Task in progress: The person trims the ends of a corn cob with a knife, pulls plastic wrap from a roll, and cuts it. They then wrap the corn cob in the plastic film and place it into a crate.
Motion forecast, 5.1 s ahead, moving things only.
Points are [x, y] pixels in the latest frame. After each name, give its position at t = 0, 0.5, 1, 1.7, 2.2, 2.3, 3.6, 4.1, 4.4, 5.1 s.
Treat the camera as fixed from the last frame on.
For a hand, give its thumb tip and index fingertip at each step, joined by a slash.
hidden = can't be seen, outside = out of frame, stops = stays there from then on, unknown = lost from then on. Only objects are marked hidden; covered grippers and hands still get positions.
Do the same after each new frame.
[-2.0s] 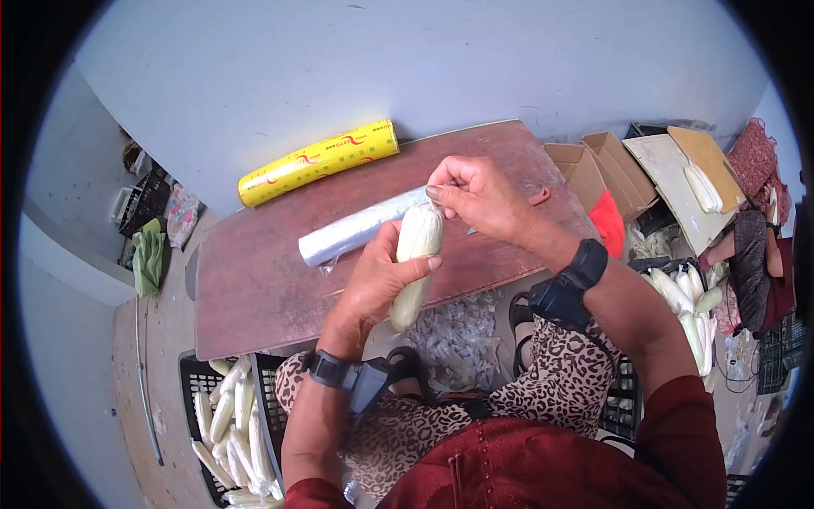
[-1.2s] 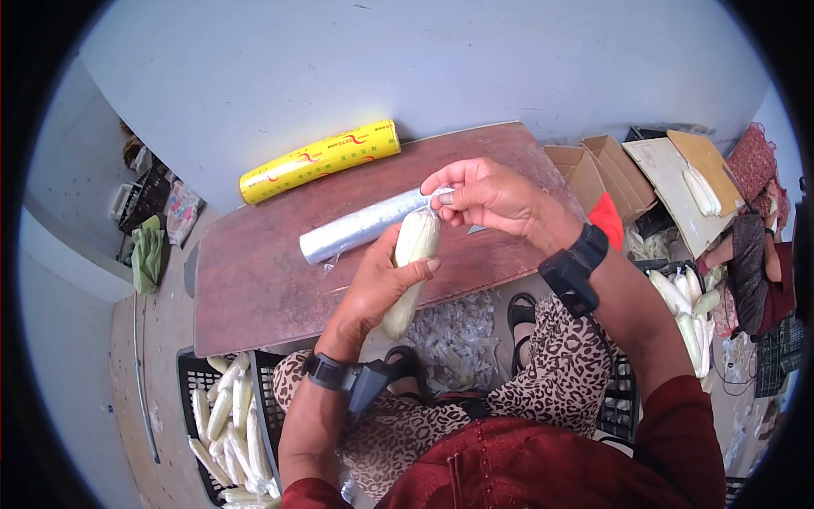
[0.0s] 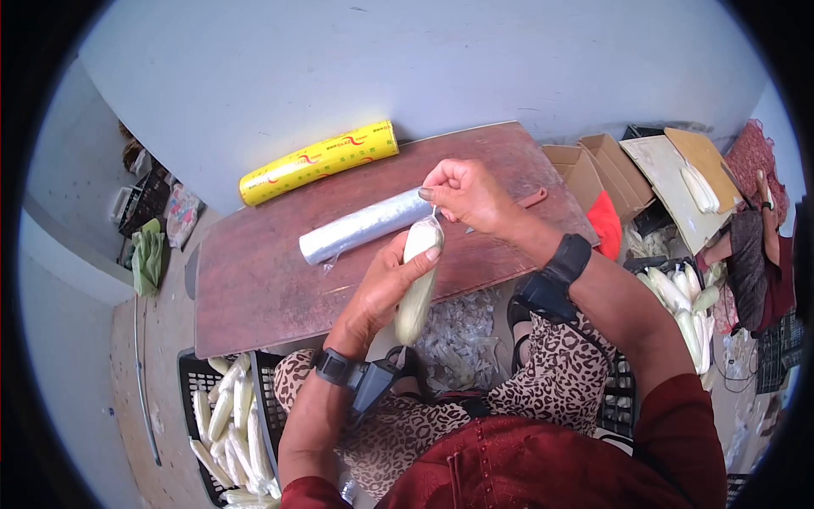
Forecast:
plastic-wrapped corn cob: [417, 280] [418, 281] [428, 331] [429, 354] stops
knife with orange handle: [514, 209] [514, 209] [514, 209] [514, 209] [514, 209] [514, 209] [512, 228] [446, 286] [441, 296] [444, 300]
left hand: [439, 252]/[436, 238] [443, 263]/[429, 244] [457, 309]/[431, 292] [450, 333]/[433, 295] stops
right hand: [421, 190]/[429, 193] [418, 198]/[438, 210] [431, 258]/[449, 249] [424, 293]/[435, 279] [425, 292]/[437, 281] [424, 291]/[436, 281] [537, 229]/[533, 222] [478, 290]/[482, 281] [473, 299]/[476, 288] [480, 307]/[482, 296]

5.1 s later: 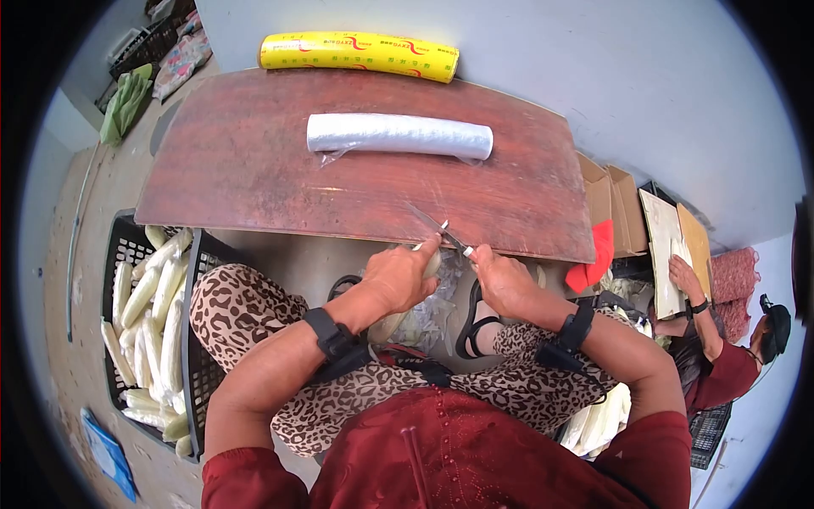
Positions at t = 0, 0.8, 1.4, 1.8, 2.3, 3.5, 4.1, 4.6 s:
plastic-wrapped corn cob: [404, 295] [399, 295] [393, 294] [387, 262] [408, 214] [434, 299] [409, 275] [409, 279]
knife with orange handle: [462, 247] [480, 260] [497, 236] [496, 262] [509, 199] [478, 239] [487, 211] [469, 238]
left hand: [434, 284]/[433, 236] [429, 285]/[432, 239] [424, 285]/[428, 239] [417, 235]/[405, 195] [393, 160]/[370, 156] [447, 312]/[447, 307] [427, 275]/[421, 274] [432, 283]/[416, 275]
right hand: [479, 270]/[484, 260] [501, 283]/[500, 271] [507, 255]/[514, 247] [519, 261]/[513, 253] [497, 220]/[489, 228] [488, 277]/[473, 268] [494, 226]/[499, 224] [477, 259]/[483, 244]

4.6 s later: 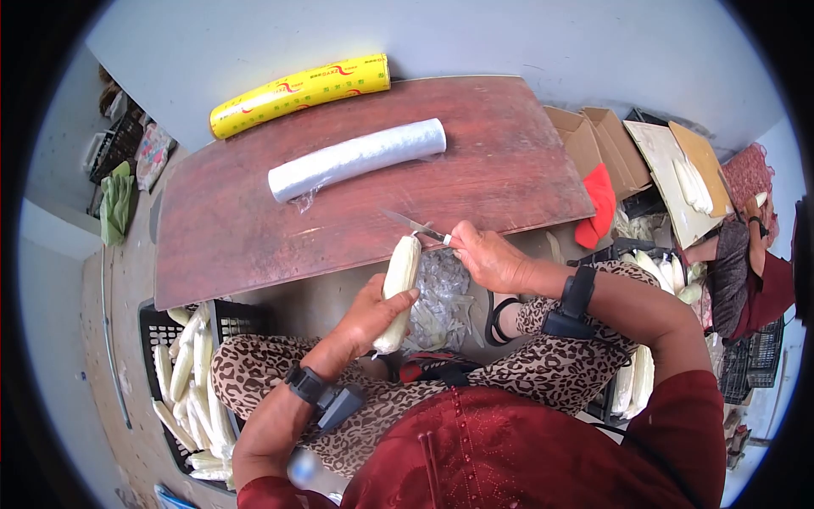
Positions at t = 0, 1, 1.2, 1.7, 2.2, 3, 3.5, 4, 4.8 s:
plastic-wrapped corn cob: [397, 293] [395, 280] [397, 280] [396, 283] [390, 277] [391, 275] [392, 280] stops
knife with orange handle: [440, 237] [431, 243] [429, 242] [462, 254] [436, 237] [447, 247] [427, 237] [443, 242] [451, 254]
left hand: [416, 292]/[405, 287] [399, 310]/[412, 258] [392, 305]/[415, 260] [386, 303]/[414, 261] [389, 304]/[406, 255] [386, 301]/[408, 257] [383, 306]/[408, 262] [383, 307]/[406, 263] [380, 308]/[401, 261]
right hand: [459, 254]/[461, 236] [466, 269]/[460, 254] [463, 268]/[457, 253] [492, 277]/[485, 263] [462, 255]/[462, 246] [467, 269]/[469, 259] [454, 265]/[451, 250] [466, 258]/[466, 246] [473, 279]/[472, 268]

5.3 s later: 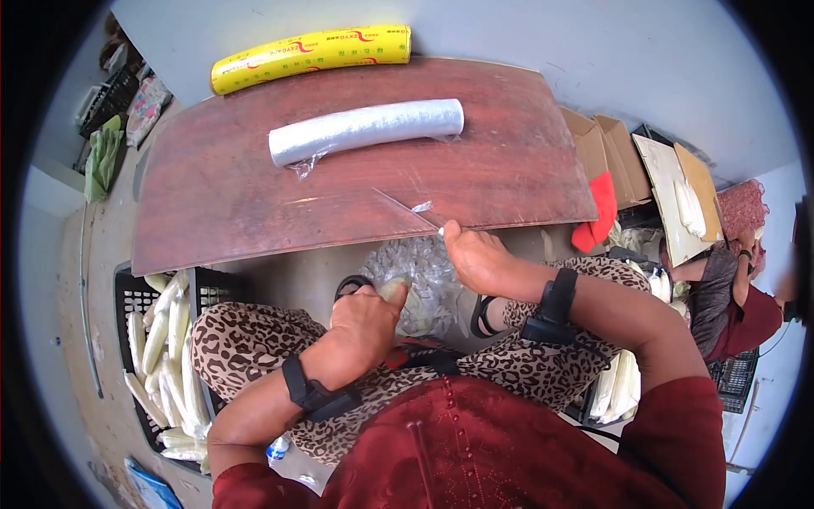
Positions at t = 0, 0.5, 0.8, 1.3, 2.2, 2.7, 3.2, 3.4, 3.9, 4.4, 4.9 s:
plastic-wrapped corn cob: [384, 303] [421, 315] [433, 300] [447, 252] [469, 226] [488, 215] [488, 191] [492, 187] [501, 165] [647, 153] [700, 308]
knife with orange handle: [435, 227] [480, 172] [487, 176] stops
left hand: [384, 326]/[407, 279] [428, 345]/[446, 272] [419, 337]/[450, 252] [430, 274]/[462, 194] [460, 232]/[459, 220] [475, 215]/[477, 216] [490, 238]/[464, 201] [486, 226]/[464, 186] [505, 178]/[486, 155] [535, 187]/[508, 141] [516, 208]/[509, 186]
right hand: [464, 254]/[461, 241] [501, 199]/[501, 184] [499, 196]/[499, 177] [533, 168]/[487, 146] [526, 140]/[514, 143] [527, 123]/[526, 133] [519, 130]/[521, 136] [528, 130]/[531, 135] [499, 126]/[519, 82] [642, 123]/[666, 88] [693, 297]/[703, 274]

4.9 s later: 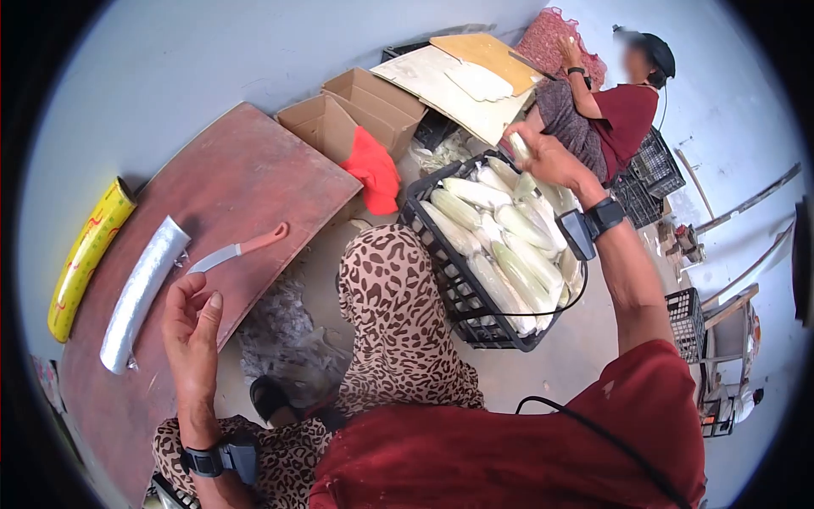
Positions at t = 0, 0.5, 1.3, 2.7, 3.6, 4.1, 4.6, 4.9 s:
plastic-wrapped corn cob: [534, 168] [582, 210] hidden hidden hidden hidden hidden hidden
white husked corn cob: hidden hidden [477, 84] [470, 82] [384, 85] [153, 120] [106, 262] [111, 265]
left hand: [216, 297]/[206, 279] [240, 309]/[230, 286] [251, 326]/[242, 304] [232, 315]/[214, 312] [232, 318]/[218, 318] [198, 326]/[199, 331] [164, 377]/[164, 378] [207, 396]/[201, 371]
right hand: [518, 164]/[508, 135] [571, 203]/[575, 180] [532, 199]/[544, 183] [479, 89]/[497, 77] [407, 97]/[396, 98] [168, 145]/[150, 151] [111, 280]/[115, 277] [119, 286]/[123, 278]

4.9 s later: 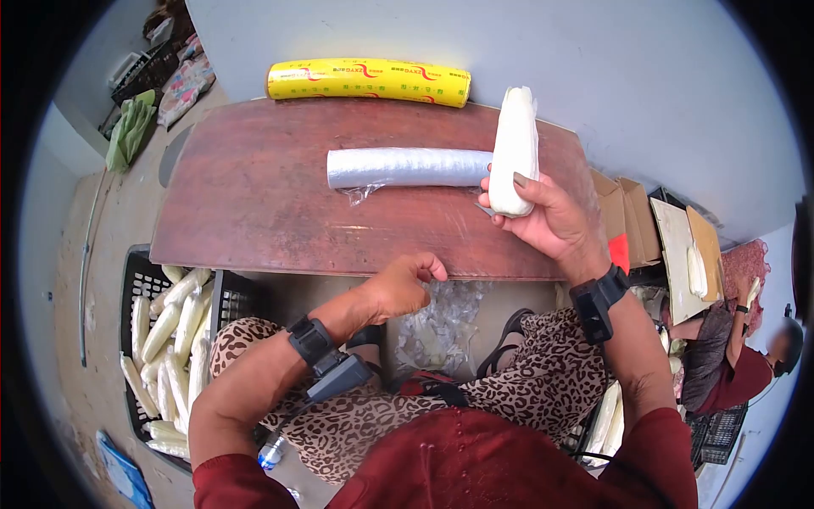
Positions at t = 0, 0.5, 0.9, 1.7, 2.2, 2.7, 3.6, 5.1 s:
white husked corn cob: [514, 151] [532, 147] [538, 151] [521, 173] [513, 175] [525, 165] [521, 148] [577, 33]
clear plastic wrap roll: [412, 167] [412, 167] [412, 167] [412, 167] [415, 168] [420, 160] [420, 154] [433, 156]
left hand: [430, 303]/[442, 281] [435, 289]/[435, 265] [375, 219]/[363, 217] [357, 195]/[357, 198] [352, 197]/[353, 200] [353, 190]/[354, 194] [348, 177]/[351, 179] [349, 23]/[352, 22]
right hand: [521, 177]/[495, 165] [532, 177]/[509, 164] [535, 181]/[519, 162] [517, 196]/[504, 183] [510, 194]/[500, 188] [527, 187]/[512, 177] [522, 168]/[510, 162] [577, 39]/[566, 29]

